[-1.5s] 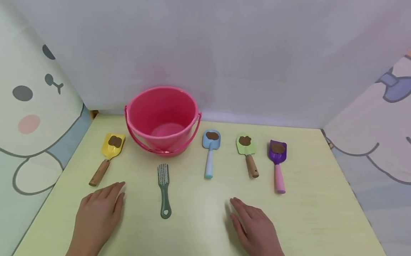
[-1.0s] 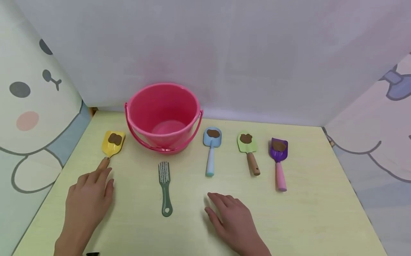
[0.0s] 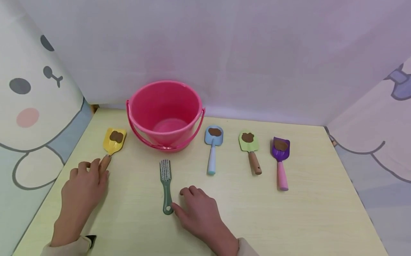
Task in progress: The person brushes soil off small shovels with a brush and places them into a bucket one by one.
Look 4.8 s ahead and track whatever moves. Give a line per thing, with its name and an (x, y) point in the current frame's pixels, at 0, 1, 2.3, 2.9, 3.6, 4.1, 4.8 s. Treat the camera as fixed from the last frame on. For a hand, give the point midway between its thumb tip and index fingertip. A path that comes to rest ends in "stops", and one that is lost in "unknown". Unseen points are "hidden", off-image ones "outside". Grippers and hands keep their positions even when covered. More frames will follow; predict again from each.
right hand: (175, 204) (166, 206) (172, 201) (174, 200) (172, 199) (171, 200) (173, 197)

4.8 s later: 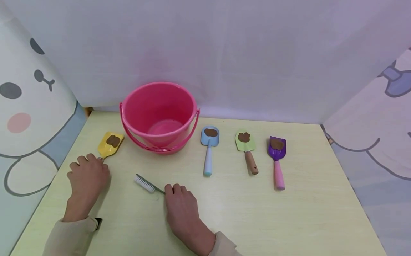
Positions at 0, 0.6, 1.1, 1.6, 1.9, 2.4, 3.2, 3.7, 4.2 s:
yellow shovel with wooden handle: (105, 154) (105, 154) (104, 155) (105, 157) (109, 157) (117, 161) (127, 171) (136, 174) (143, 174)
dark green brush: (157, 189) (159, 191) (160, 194) (164, 195) (166, 197) (169, 198) (172, 199) (173, 199) (182, 200)
brown soil patch: (113, 141) (113, 141) (113, 143) (115, 145) (121, 145) (131, 150) (142, 161) (152, 164) (159, 165)
left hand: (90, 166) (91, 166) (89, 168) (89, 170) (94, 168) (101, 170) (110, 181) (120, 184) (128, 184)
right hand: (169, 199) (174, 198) (166, 199) (166, 199) (169, 200) (172, 202) (175, 203) (175, 203) (185, 204)

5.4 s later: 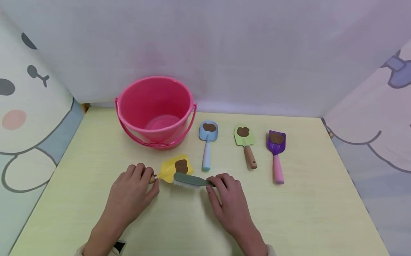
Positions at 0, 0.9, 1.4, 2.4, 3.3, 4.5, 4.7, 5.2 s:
yellow shovel with wooden handle: (165, 174) (177, 181) (180, 181) (183, 183) (181, 183) stops
dark green brush: (204, 182) (213, 183) (217, 183) (217, 178) (218, 179) (217, 178) stops
brown soil patch: (182, 166) (193, 171) (196, 171) (199, 181) (197, 181) stops
left hand: (150, 182) (163, 188) (169, 188) (171, 189) (169, 191) stops
right hand: (206, 187) (216, 189) (220, 189) (221, 185) (225, 185) (224, 184) (226, 184) (223, 182)

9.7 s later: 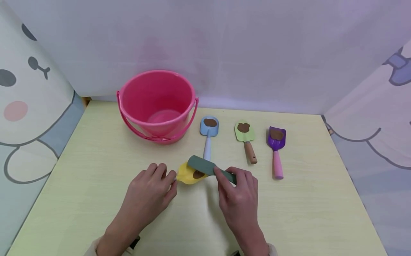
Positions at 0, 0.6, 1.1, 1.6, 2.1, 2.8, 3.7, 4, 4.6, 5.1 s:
dark green brush: (214, 170) (217, 170) (219, 169) (217, 170) (221, 170) (219, 170) (225, 166) (221, 167) (220, 171) (226, 169)
right hand: (218, 177) (221, 177) (223, 176) (222, 177) (225, 176) (223, 175) (228, 172) (225, 173) (224, 178) (230, 175)

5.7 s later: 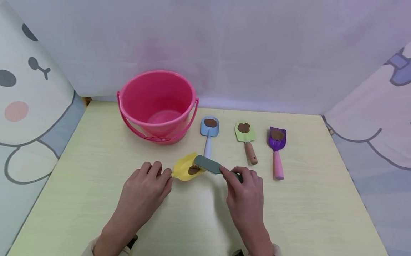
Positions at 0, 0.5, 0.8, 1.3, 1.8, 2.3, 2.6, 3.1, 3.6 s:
dark green brush: (220, 169) (215, 173) (223, 168) (218, 173) (213, 172) (213, 171) (216, 170) (225, 168) (209, 174)
brown soil patch: (194, 170) (190, 170) (194, 171) (192, 172) (195, 165) (197, 158) (198, 155) (198, 139) (198, 139)
left hand: (166, 181) (162, 179) (165, 180) (164, 179) (162, 179) (163, 180) (161, 181) (157, 182) (161, 183)
right hand: (224, 176) (219, 179) (226, 175) (221, 179) (217, 180) (217, 179) (220, 176) (228, 174) (213, 180)

